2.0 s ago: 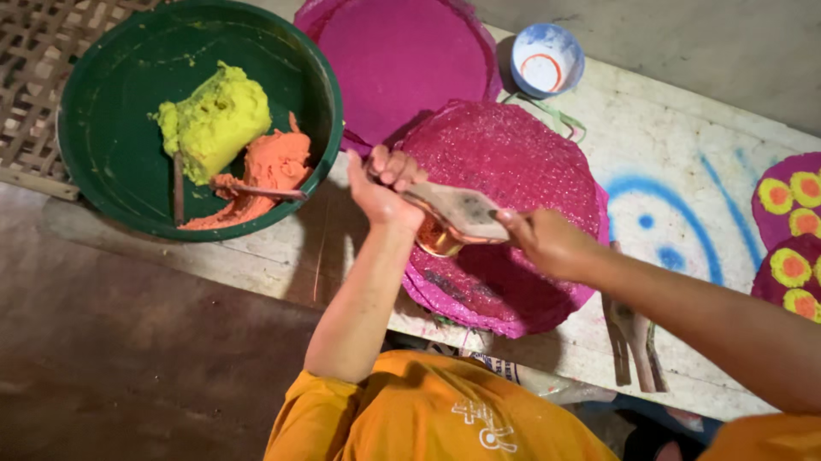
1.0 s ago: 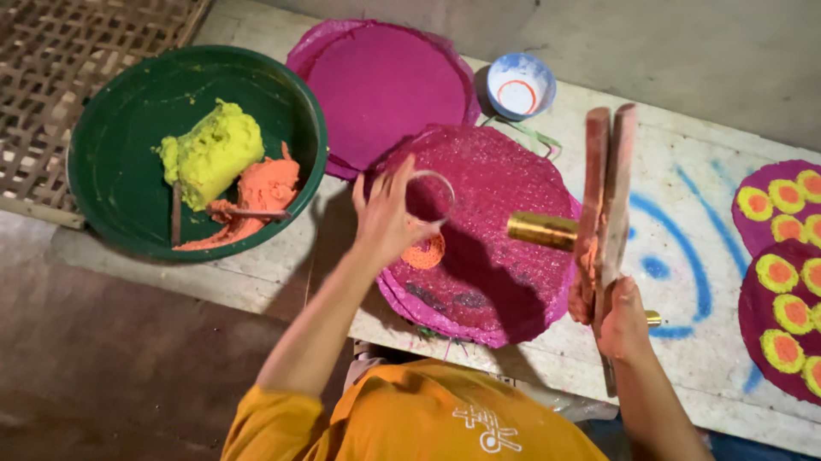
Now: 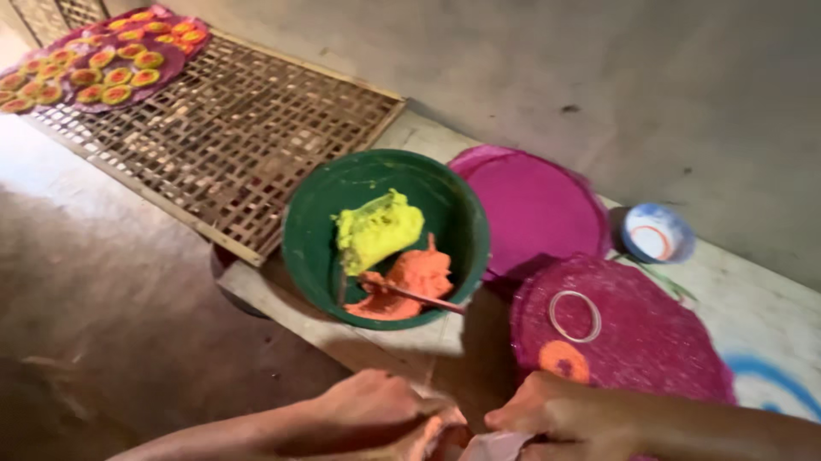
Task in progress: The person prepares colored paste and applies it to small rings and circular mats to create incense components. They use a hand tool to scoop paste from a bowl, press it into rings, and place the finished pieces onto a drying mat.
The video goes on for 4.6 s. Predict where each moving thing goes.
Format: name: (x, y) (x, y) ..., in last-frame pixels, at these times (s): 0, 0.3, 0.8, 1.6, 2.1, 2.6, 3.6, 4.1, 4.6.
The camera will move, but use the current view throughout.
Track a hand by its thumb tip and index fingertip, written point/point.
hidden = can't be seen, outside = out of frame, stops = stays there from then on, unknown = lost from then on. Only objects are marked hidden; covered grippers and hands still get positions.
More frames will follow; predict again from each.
wooden hand press with brass nozzle: (468, 446) (341, 298) (302, 239) (324, 192) (343, 180) (356, 184) (344, 216) (337, 190) (358, 216)
wooden spatula with orange paste: (417, 297) (417, 297) (387, 283) (428, 209) (428, 238) (428, 223) (448, 245) (406, 233) (409, 236)
left hand: (425, 434)/(440, 425) (283, 310)/(316, 303) (323, 260)/(315, 243) (339, 199)/(331, 177) (362, 207)/(358, 188) (372, 213)/(359, 175) (350, 245)/(344, 220) (346, 213)/(340, 189) (363, 228)/(355, 197)
right hand: (521, 459)/(508, 446) (477, 286)/(485, 271) (406, 294)/(411, 288) (433, 232)/(417, 198) (448, 272)/(434, 238) (433, 253)/(430, 231) (438, 259)/(417, 236) (408, 258)/(406, 246) (411, 236)/(402, 236)

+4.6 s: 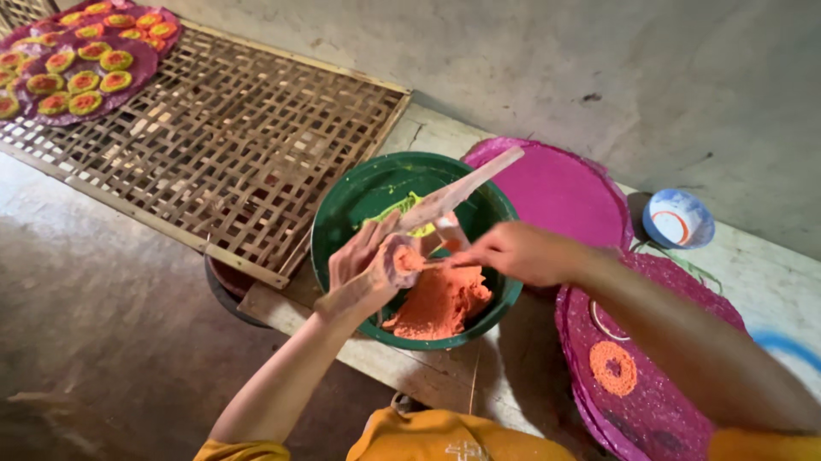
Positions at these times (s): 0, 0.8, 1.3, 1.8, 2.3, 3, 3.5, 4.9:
wooden hand press with brass nozzle: (400, 243) (349, 220) (658, 381) outside (732, 437) (774, 431) (688, 391) (641, 329)
small white ring mold: (611, 318) (611, 318) (611, 318) (611, 318) (611, 318) (608, 360) stops
wooden spatula with orange paste: (459, 261) (501, 276) (486, 275) stops
left hand: (407, 257)/(396, 223) (358, 268)/(363, 235) (584, 402)/(606, 371) outside (670, 428)/(692, 389) (589, 385)/(599, 373) (615, 296)/(641, 292) (568, 246)/(584, 259)
right hand: (469, 265)/(454, 264) (455, 300)/(457, 297) outside/(759, 306) outside outside/(718, 450) outside/(742, 456) (752, 450)/(675, 455) (687, 355)/(672, 372)

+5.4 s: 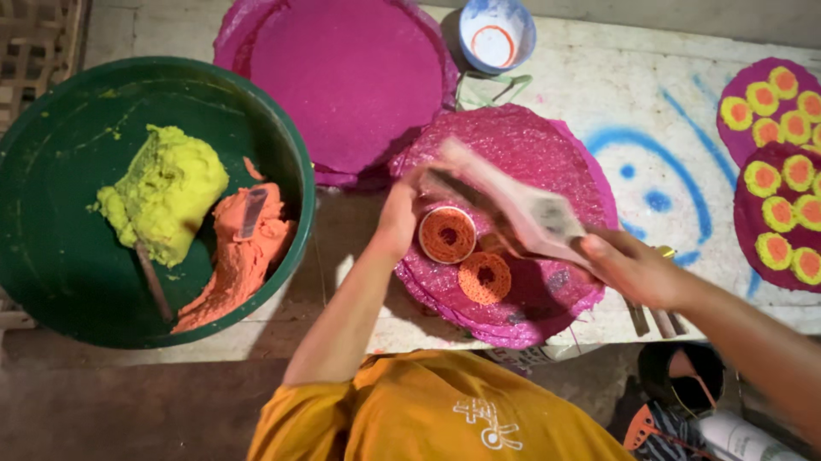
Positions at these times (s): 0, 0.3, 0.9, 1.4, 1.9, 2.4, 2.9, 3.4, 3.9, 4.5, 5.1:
wooden hand press with brass nozzle: (529, 220) (619, 230) (655, 237) (622, 224) (476, 158) (463, 156) (452, 157) (607, 156) (653, 198) (673, 225) (564, 387)
small white ring mold: (446, 234) (448, 235) (447, 237) (440, 178) (437, 184) (437, 184) (437, 184) (446, 176) (450, 180) (467, 164) (494, 130)
left hand: (414, 178)/(438, 181) (437, 285)/(453, 263) (446, 273)/(434, 190) (446, 205)/(430, 130) (336, 67)/(382, 95) (342, 84)/(375, 109) (330, 77)/(362, 107) (453, 203)/(457, 189) (462, 204)/(474, 180) (489, 198)/(456, 122) (594, 345)/(590, 318)
right hand: (591, 238)/(578, 257) (691, 277)/(596, 247) (718, 298)/(618, 257) (675, 280)/(594, 260) (521, 165)/(518, 203) (499, 161)/(511, 192) (485, 168)/(490, 190) (653, 194)/(600, 220) (688, 248)/(622, 235) (706, 273)/(637, 272) (638, 418)/(660, 354)

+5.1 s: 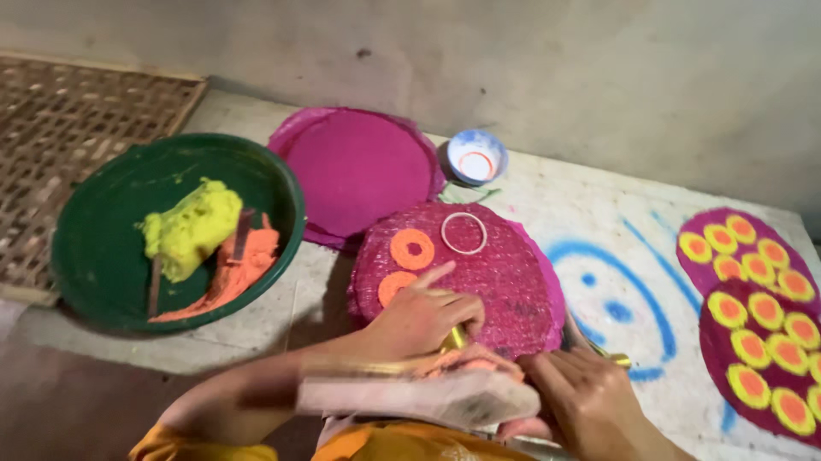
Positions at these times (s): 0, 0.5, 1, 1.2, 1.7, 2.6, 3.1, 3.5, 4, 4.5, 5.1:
wooden hand press with brass nozzle: (449, 388) (256, 410) (101, 366) (52, 303) (72, 236) (71, 244) (58, 219) (80, 207) (118, 220) (117, 225) (36, 211)
wooden spatula with orange paste: (241, 237) (241, 237) (241, 237) (241, 237) (234, 242) (236, 278) (171, 262) (126, 193) (159, 223) (148, 226) (133, 199)
left hand: (476, 351)/(476, 328) (262, 414)/(289, 388) (61, 359)/(95, 342) outside/(33, 322) (109, 244)/(97, 231) (97, 231)/(55, 213) (89, 217)/(47, 201) (117, 221)/(98, 182) (133, 258)/(126, 212) (133, 249)/(140, 221) (64, 235)/(66, 211)
right hand: (510, 431)/(533, 373) (280, 416)/(277, 348) (146, 374)/(155, 343) (185, 255)/(174, 233) (248, 240)/(250, 232) (254, 281)/(239, 274) (187, 270)/(180, 256) (142, 189)/(151, 186) (156, 240)/(140, 221) (132, 245)/(127, 231) (143, 218)/(131, 201)

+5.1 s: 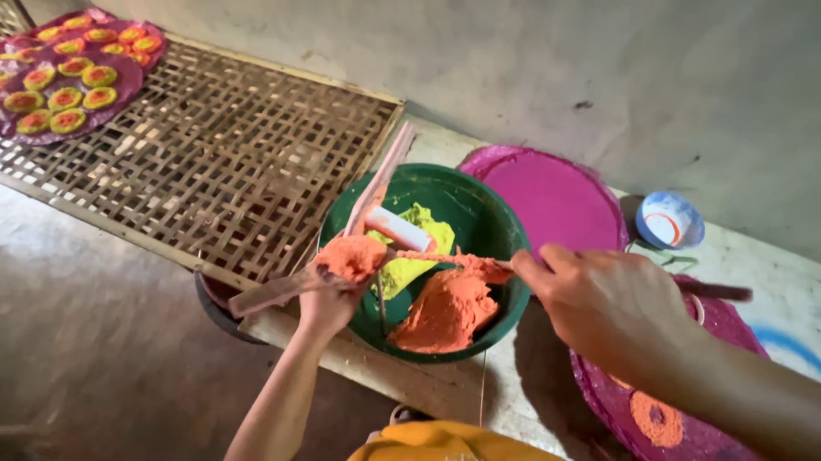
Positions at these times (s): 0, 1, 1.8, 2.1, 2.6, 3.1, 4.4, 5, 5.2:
wooden hand press with brass nozzle: (355, 246) (393, 260) (337, 236) (360, 223) (369, 227) (476, 270) outside outside (816, 403)
small white ring mold: (688, 307) (688, 307) (688, 307) (688, 307) (688, 307) (688, 307) (688, 307) (688, 307) (618, 352)
wooden spatula with orange paste: (526, 269) (515, 293) (476, 257) (414, 296) (432, 282) (483, 323) stops
round dark magenta mesh tray: (680, 374) (680, 374) (680, 374) (680, 374) (680, 374) (680, 374) (635, 384) (662, 382) (670, 371)
left hand: (378, 273)/(375, 248) (409, 289)/(404, 242) (369, 250)/(359, 223) (385, 237)/(368, 203) (388, 236)/(376, 201) (461, 325)/(477, 295) (634, 286)/(619, 273) (617, 402)/(588, 357) (633, 416)/(641, 378)
right hand: (543, 292)/(513, 268) (501, 308)/(472, 280) (520, 285)/(486, 249) (440, 321)/(425, 290) (452, 305)/(443, 282) (557, 286)/(543, 234) outside outside/(820, 446) outside/(787, 425)

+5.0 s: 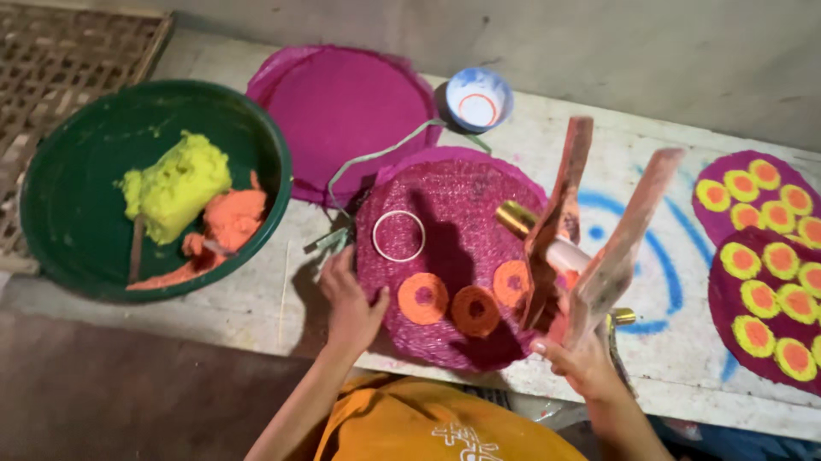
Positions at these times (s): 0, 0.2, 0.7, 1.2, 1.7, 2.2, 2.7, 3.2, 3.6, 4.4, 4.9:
wooden hand press with brass nozzle: (573, 265) (558, 248) (419, 260) (422, 201) (389, 204) (396, 190) (455, 214) (548, 236) (513, 226) (422, 167) (409, 165)
small white ring mold: (399, 237) (398, 239) (396, 244) (396, 244) (396, 244) (396, 244) (396, 244) (405, 210) (407, 190) stops
left hand: (386, 288)/(356, 251) (392, 297)/(396, 260) (303, 167)/(371, 145) (319, 156)/(328, 128) (290, 143)/(310, 138) (303, 127)/(328, 128) (359, 167)/(386, 158) (401, 240)/(393, 165) (407, 168)/(412, 124) (335, 109)/(354, 123) (324, 95)/(342, 111)
right hand: (537, 349)/(566, 285) (524, 338)/(545, 273) (490, 282)/(447, 317) (484, 212)/(477, 247) (438, 206)/(460, 253) (431, 203)/(446, 226) (497, 229)/(496, 262) (593, 273)/(546, 262) (553, 250)/(515, 247) (450, 165)/(468, 206) (436, 169)/(450, 207)

